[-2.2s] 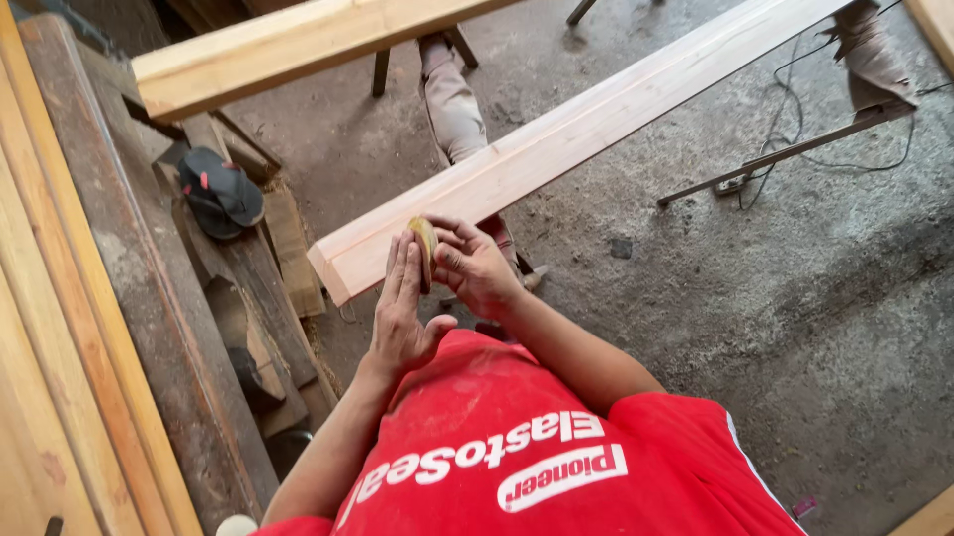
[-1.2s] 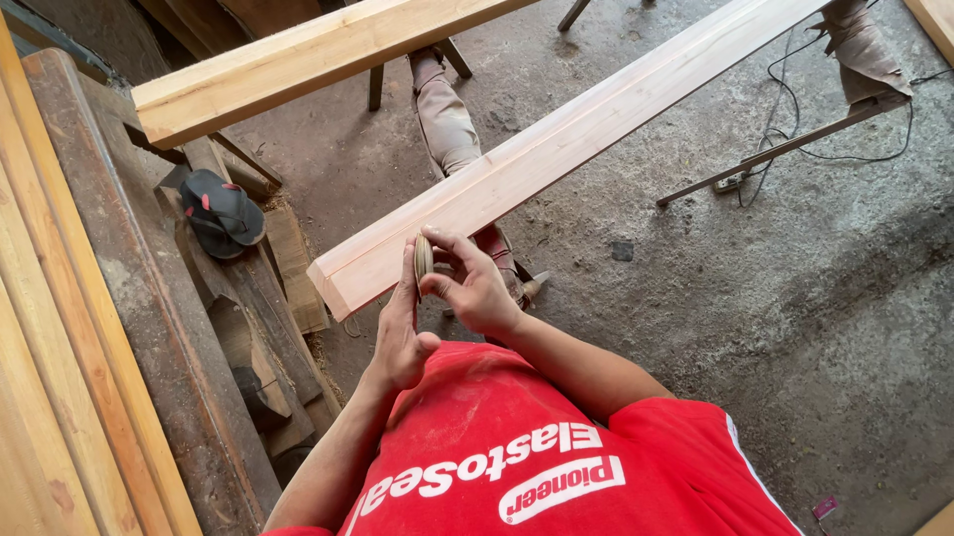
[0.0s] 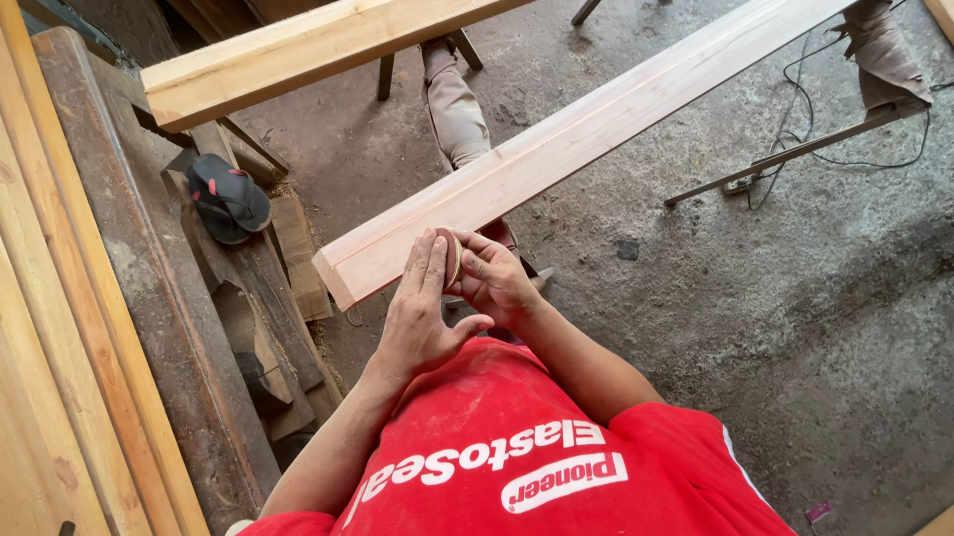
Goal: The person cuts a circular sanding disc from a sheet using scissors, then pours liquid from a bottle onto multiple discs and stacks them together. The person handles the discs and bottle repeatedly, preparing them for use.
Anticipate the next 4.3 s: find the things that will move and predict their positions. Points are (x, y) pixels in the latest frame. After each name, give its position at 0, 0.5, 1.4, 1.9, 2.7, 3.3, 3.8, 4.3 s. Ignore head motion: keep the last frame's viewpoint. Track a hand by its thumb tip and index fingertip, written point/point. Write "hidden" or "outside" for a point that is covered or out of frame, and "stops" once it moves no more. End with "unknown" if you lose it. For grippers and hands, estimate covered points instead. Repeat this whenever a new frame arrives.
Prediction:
round yellow-faced sanding pad: (452, 259) (454, 260) (439, 254) (451, 257) (465, 253) (479, 270) (486, 272) (510, 247)
sandpaper disc with yellow printed back: (443, 261) (452, 277) (447, 266) (444, 260) (456, 254) (461, 277) (464, 281) hidden
left hand: (492, 320)/(437, 235) (491, 355)/(456, 260) (453, 319)/(418, 225) (482, 327)/(433, 235) (491, 335)/(450, 224) (457, 317)/(465, 257) (450, 310)/(476, 266) (432, 295)/(439, 260)
right hand: (467, 251)/(441, 230) (485, 256)/(445, 225) (446, 268)/(436, 221) (466, 256)/(447, 221) (475, 254)/(461, 221) (509, 247)/(469, 238) (518, 245)/(474, 237) (551, 237)/(502, 211)

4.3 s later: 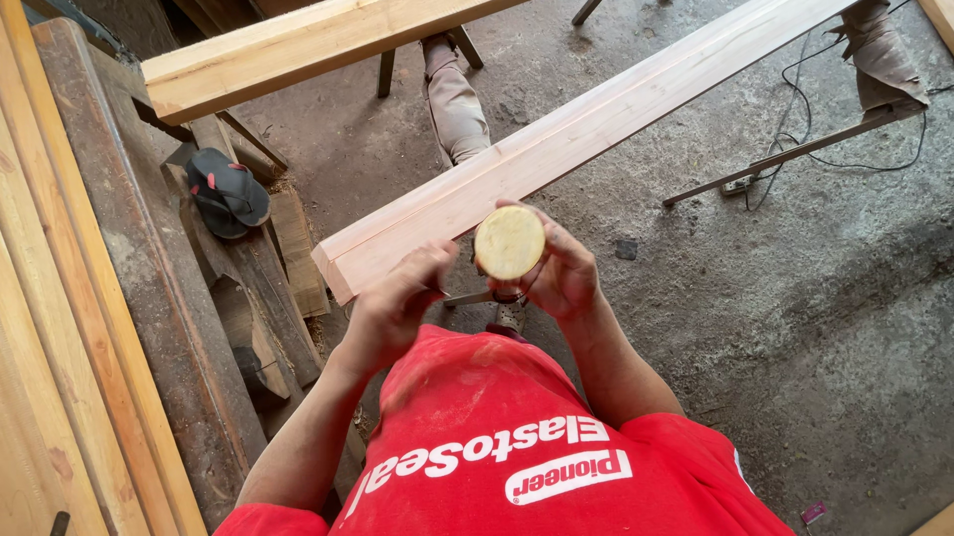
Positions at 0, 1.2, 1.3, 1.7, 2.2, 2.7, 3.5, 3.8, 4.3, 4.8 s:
round yellow-faced sanding pad: (510, 243) (467, 250) (482, 249) (488, 270) (551, 267) (702, 220) (757, 251) (837, 204) outside outside
sandpaper disc with yellow printed back: hidden (403, 269) (398, 270) (427, 278) (504, 268) (568, 264) (604, 230) (676, 192) (799, 135) (805, 56)
left hand: (431, 290)/(439, 255) (388, 287)/(393, 255) (394, 292)/(390, 255) (419, 303)/(431, 269) (492, 297)/(519, 271) (568, 282)/(563, 247) (606, 243)/(604, 219) (678, 202)/(670, 181) (799, 135)/(790, 123) (796, 51)/(790, 44)
right hand: (550, 232)/(502, 207) (470, 266)/(458, 208) (499, 246)/(462, 210) (513, 245)/(464, 243) (579, 248)/(533, 241) (746, 201)/(692, 196) (811, 249)/(748, 223) (891, 199)/(823, 176) outside outside/(952, 23)

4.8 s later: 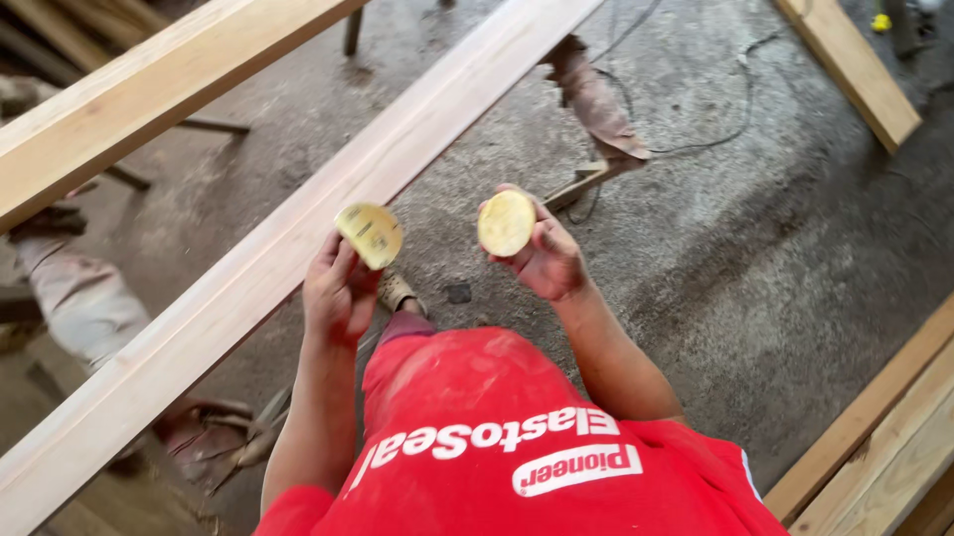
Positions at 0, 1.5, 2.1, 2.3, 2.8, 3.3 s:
round yellow-faced sanding pad: (505, 223) (426, 110) (370, 131) (377, 132) (415, 144) (456, 167)
sandpaper disc with yellow printed back: (371, 234) (366, 149) (374, 162) (375, 175) (365, 178) (326, 180)
left hand: (346, 241)/(355, 220) (343, 154)/(347, 135) (370, 173)/(360, 142) (371, 191)/(359, 159) (363, 196)/(353, 166) (318, 203)/(305, 169)
right hand: (541, 232)/(502, 188) (430, 148)/(408, 74) (392, 154)/(342, 103) (402, 152)/(346, 104) (429, 174)/(394, 110) (476, 152)/(438, 135)

